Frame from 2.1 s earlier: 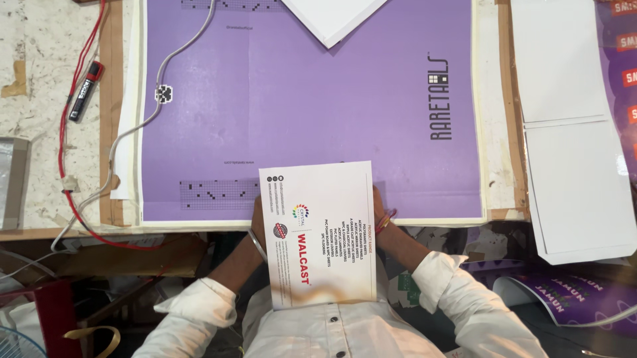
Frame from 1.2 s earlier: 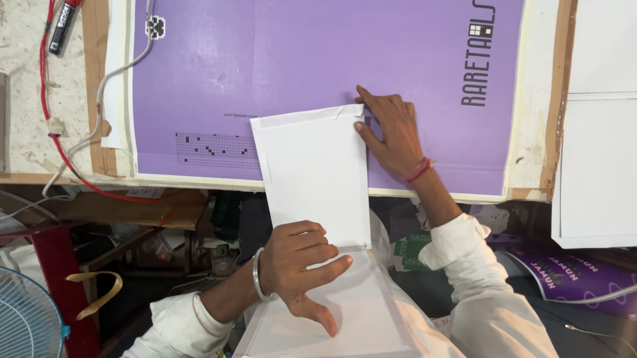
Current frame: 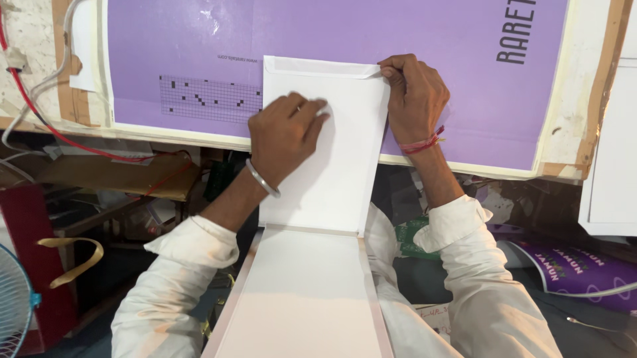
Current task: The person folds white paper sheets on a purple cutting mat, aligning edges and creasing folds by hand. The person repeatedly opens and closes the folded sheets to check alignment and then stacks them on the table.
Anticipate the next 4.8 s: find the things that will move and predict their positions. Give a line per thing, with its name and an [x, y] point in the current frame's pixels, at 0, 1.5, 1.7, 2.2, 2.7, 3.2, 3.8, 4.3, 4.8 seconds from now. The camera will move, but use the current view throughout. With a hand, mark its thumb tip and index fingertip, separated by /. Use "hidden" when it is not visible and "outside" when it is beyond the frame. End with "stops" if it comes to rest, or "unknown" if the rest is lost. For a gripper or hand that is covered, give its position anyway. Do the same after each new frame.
white WALCAST printed folder cover: [312, 231] [302, 241] [303, 237] [300, 244] [300, 244] [300, 240] [292, 236] [306, 200] [318, 178]
left hand: [330, 114]/[325, 103] [347, 96]/[352, 83] [345, 95]/[351, 86] [339, 100]/[346, 91] [344, 98]/[347, 93] [340, 103]/[347, 94] [332, 116]/[339, 107] [318, 122]/[308, 81] [341, 147]/[341, 104]
right hand: [384, 63]/[388, 66] [360, 120]/[377, 88] [360, 120]/[375, 93] [356, 122]/[380, 90] [378, 111]/[377, 95] [382, 107]/[377, 100] [358, 129]/[365, 99] [360, 131]/[356, 96] [361, 130]/[356, 98]

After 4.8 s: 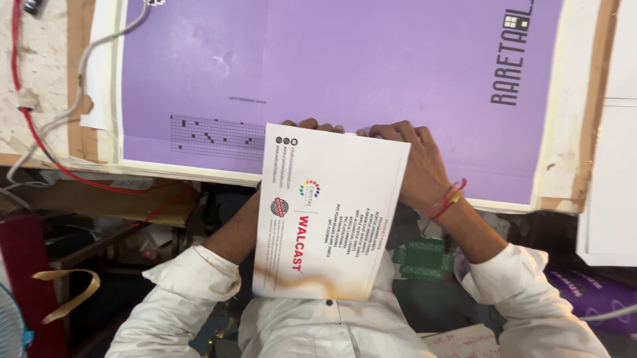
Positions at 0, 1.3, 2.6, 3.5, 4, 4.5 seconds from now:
white WALCAST printed folder cover: [328, 214] [315, 215] [325, 209] [316, 219] [325, 218] [329, 216]
left hand: [350, 183]/[349, 142] [349, 219]/[362, 182] [344, 203]/[353, 167] [304, 164]/[297, 146] [313, 166]/[309, 150] [321, 165]/[320, 139]
right hand: [369, 166]/[363, 136] [348, 182]/[343, 156] [347, 189]/[342, 160] [347, 164]/[349, 139] [347, 162]/[355, 148] [356, 163]/[356, 145]

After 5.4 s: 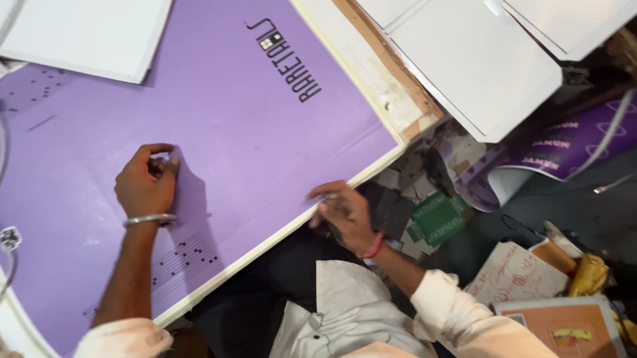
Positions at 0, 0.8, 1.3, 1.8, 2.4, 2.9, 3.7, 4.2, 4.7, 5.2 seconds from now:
white two-panel folder cover: [453, 45] [407, 97] [373, 135] [249, 225] [230, 265] [218, 219] [203, 233] [215, 222] [218, 226] [227, 228]
left hand: [177, 165]/[168, 153] [182, 185]/[177, 184] [349, 142]/[365, 158] [176, 253]/[171, 226] [131, 311]/[123, 281] [148, 232]/[131, 209] [137, 270]/[83, 250] [123, 258]/[74, 243] [212, 222]/[176, 180] [213, 202]/[194, 180]

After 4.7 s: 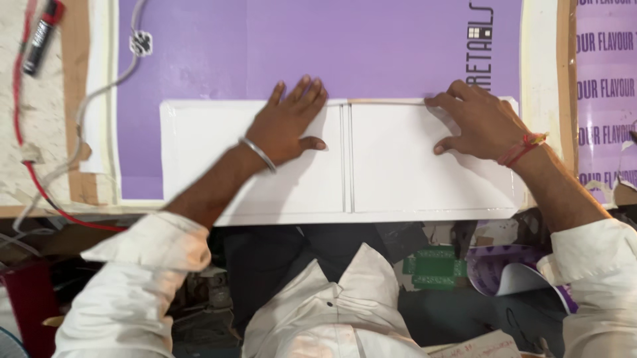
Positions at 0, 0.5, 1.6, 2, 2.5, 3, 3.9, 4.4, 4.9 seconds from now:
white two-panel folder cover: [346, 159] [353, 166] [358, 182] [354, 169] [353, 173] [356, 173] stops
left hand: [326, 149]/[324, 92] [346, 135]/[338, 104] [417, 165]/[415, 104] [412, 169]/[412, 102] [414, 174]/[410, 107] [416, 171]/[415, 105] [447, 140]/[469, 98] [448, 142]/[447, 103] [334, 157]/[324, 110]
right hand: [433, 154]/[428, 100] [437, 161]/[413, 106] [446, 157]/[445, 94] [438, 148]/[476, 85] [480, 149]/[486, 87] [479, 146]/[484, 94] [479, 146]/[478, 93] [479, 145]/[477, 93] [477, 134]/[474, 99]

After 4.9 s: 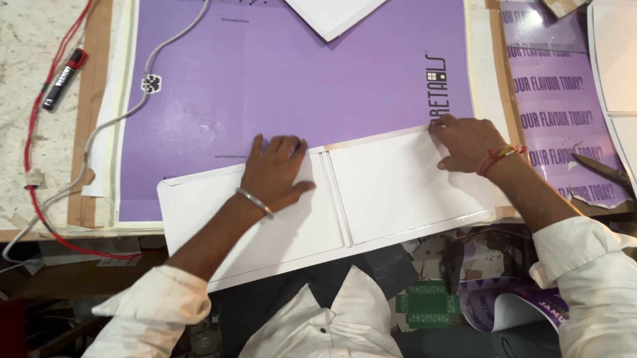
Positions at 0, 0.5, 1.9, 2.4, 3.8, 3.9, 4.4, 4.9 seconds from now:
white two-panel folder cover: [336, 199] [331, 198] [329, 201] [322, 202] [301, 169] [284, 164] [291, 182] [299, 179]
left hand: [313, 187]/[303, 144] [307, 189]/[296, 146] [309, 193]/[296, 155] [218, 210]/[166, 184] [260, 280]/[176, 229] [252, 238]/[185, 197] [244, 182]/[231, 142] [251, 168]/[256, 131]
right hand: [440, 162]/[435, 131] [348, 184]/[334, 133] [346, 187]/[323, 145] [340, 187]/[316, 149] [363, 150]/[397, 111] [357, 153]/[386, 124] [335, 223]/[306, 225] [322, 231]/[308, 240]

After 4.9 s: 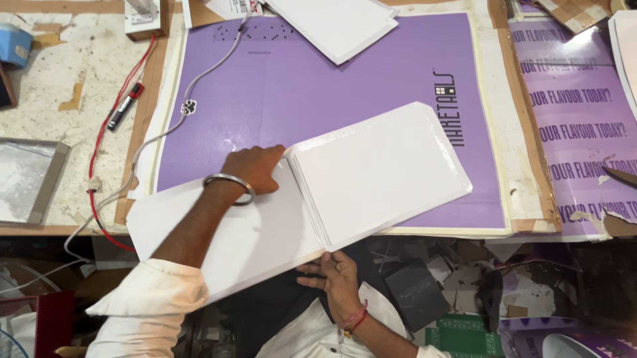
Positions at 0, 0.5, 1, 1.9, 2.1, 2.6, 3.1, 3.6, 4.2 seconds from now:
white two-panel folder cover: [309, 201] [315, 208] [323, 208] [327, 202] [321, 201] [315, 193] [314, 201] [313, 206] [315, 208]
left hand: [268, 188]/[276, 159] [281, 190]/[293, 159] [287, 183]/[306, 158] [297, 177]/[317, 153] [296, 169]/[315, 147] [285, 165]/[302, 142] [283, 172]/[299, 156] [293, 198]/[295, 161] [254, 201]/[252, 170]
right hand: [325, 250]/[313, 259] [316, 261]/[309, 254] [314, 258]/[317, 252] [309, 250]/[306, 248] [284, 273]/[277, 274] [358, 181]/[354, 120] [371, 189]/[368, 151] [368, 188]/[365, 157] [368, 206]/[365, 158]

